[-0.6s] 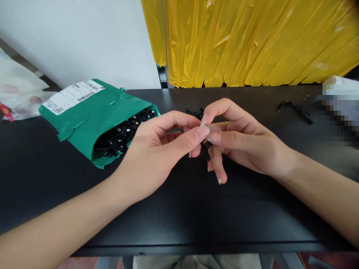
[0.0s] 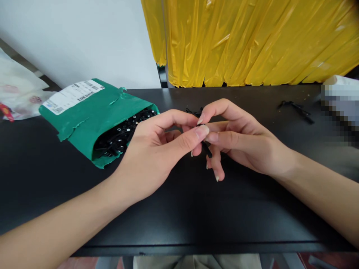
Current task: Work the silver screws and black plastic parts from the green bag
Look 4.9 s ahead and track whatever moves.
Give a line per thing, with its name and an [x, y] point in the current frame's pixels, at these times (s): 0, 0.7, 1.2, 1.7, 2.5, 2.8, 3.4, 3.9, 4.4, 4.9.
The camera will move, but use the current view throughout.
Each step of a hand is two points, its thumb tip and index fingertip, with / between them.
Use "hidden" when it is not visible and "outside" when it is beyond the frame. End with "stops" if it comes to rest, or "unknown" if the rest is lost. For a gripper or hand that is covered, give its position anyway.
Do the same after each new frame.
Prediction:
black plastic hinged assembly: [205, 145] [204, 146] [204, 146] [204, 146] [204, 147] [204, 147] [203, 147] [203, 146] [202, 146] [200, 138]
left hand: [221, 130]/[209, 132] [216, 136]/[209, 133] [219, 134]/[212, 132] [219, 131]/[211, 134] [217, 130]/[213, 135] [218, 128]/[214, 134] [218, 129]/[214, 135] [214, 130]/[211, 134] [211, 132]/[211, 136] [210, 126]/[206, 132]
right hand: [203, 136]/[203, 126] [204, 137]/[203, 127] [203, 137]/[203, 126] [202, 137]/[202, 128] [202, 137]/[202, 127] [202, 138]/[202, 128] [202, 138]/[201, 129] [202, 140]/[202, 127] [202, 138]/[202, 130] [202, 143]/[195, 122]

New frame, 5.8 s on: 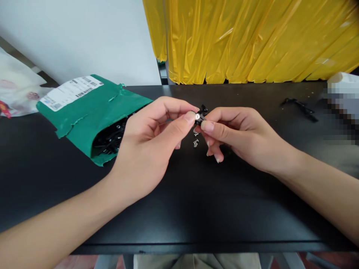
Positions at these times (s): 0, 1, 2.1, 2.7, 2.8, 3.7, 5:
left hand: [198, 112]/[200, 115] [201, 115]/[209, 119] [201, 114]/[208, 120] [201, 117]/[210, 121] [202, 117]/[209, 121] [196, 110]/[203, 115] [190, 110]/[200, 111]
right hand: [198, 130]/[206, 141] [202, 127]/[212, 143] [204, 131]/[204, 137] [205, 133]/[203, 138] [205, 134]/[203, 139] [204, 131]/[199, 135] [204, 129]/[211, 134]

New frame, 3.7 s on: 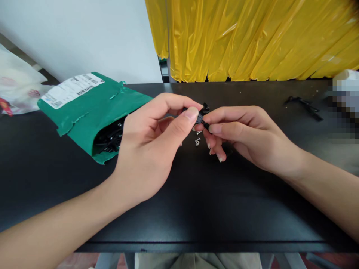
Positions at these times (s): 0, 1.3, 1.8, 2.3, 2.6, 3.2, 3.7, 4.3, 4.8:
black plastic hinged assembly: [199, 119] [197, 115] [199, 116] [198, 117] [193, 114] [189, 124] [192, 123] [194, 126] [196, 133]
silver screw: hidden hidden hidden hidden [185, 112] [180, 122] [184, 124] [186, 128] [189, 136]
left hand: [198, 108]/[205, 113] [192, 108]/[202, 109] [194, 109]/[203, 110] [193, 109]/[202, 111] [210, 117]/[201, 116] [202, 129]/[206, 129] [203, 126]/[204, 124] [210, 131]/[208, 128] [197, 134]/[209, 134]
right hand: [206, 129]/[201, 133] [206, 128]/[213, 133] [205, 130]/[212, 135] [202, 137]/[210, 136] [205, 133]/[213, 134] [204, 132]/[213, 133] [209, 128]/[217, 131] [207, 127]/[214, 134] [205, 133]/[214, 137]

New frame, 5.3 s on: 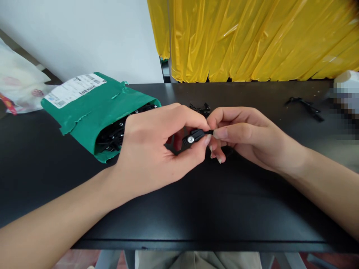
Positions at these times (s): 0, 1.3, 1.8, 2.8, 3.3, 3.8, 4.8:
black plastic hinged assembly: [197, 135] [172, 124] [140, 108] [143, 106] [147, 109] [147, 106] hidden
silver screw: [191, 139] [168, 125] hidden hidden hidden hidden hidden
left hand: [199, 132]/[203, 137] [182, 118]/[184, 123] [139, 109]/[142, 107] [142, 106]/[137, 108] [143, 108]/[139, 112] [153, 104]/[144, 107] [183, 127]/[191, 125]
right hand: [208, 137]/[213, 138] [214, 133]/[224, 137] [209, 130]/[214, 133] [216, 114]/[218, 117] [213, 114]/[217, 119] [218, 175]/[218, 163] [214, 125]/[201, 117]

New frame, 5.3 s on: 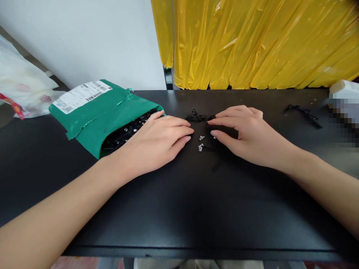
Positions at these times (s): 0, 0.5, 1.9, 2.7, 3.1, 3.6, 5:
short black plastic part: [211, 118] [203, 126] [195, 128] [203, 136] [206, 136] [204, 132] [195, 136]
thin black plastic link: hidden hidden [225, 156] [226, 131] [229, 131] [229, 126] [222, 126]
left hand: [188, 135]/[193, 134] [195, 131]/[205, 126] [197, 129]/[195, 132] [199, 137]/[211, 124] [199, 137]/[212, 123] [195, 133]/[198, 138] [198, 141]/[200, 140]
right hand: [213, 132]/[206, 128] [213, 141]/[199, 139] [218, 154]/[219, 160] [208, 140]/[209, 146] [213, 135]/[212, 145] [215, 132]/[212, 142] [210, 134]/[210, 142]

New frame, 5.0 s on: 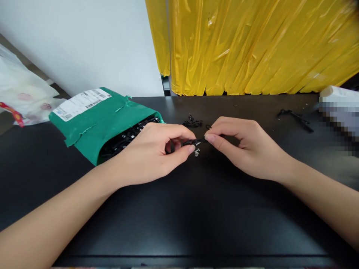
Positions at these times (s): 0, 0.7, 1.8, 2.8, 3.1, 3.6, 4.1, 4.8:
thin black plastic link: [217, 132] [218, 133] [203, 141] stops
right hand: [205, 140]/[206, 147] [214, 127]/[203, 127] [201, 149]/[204, 146] [198, 147]/[204, 152] [197, 151]/[203, 153] [198, 153]/[202, 152] [198, 153]/[200, 153] [196, 148]/[207, 154]

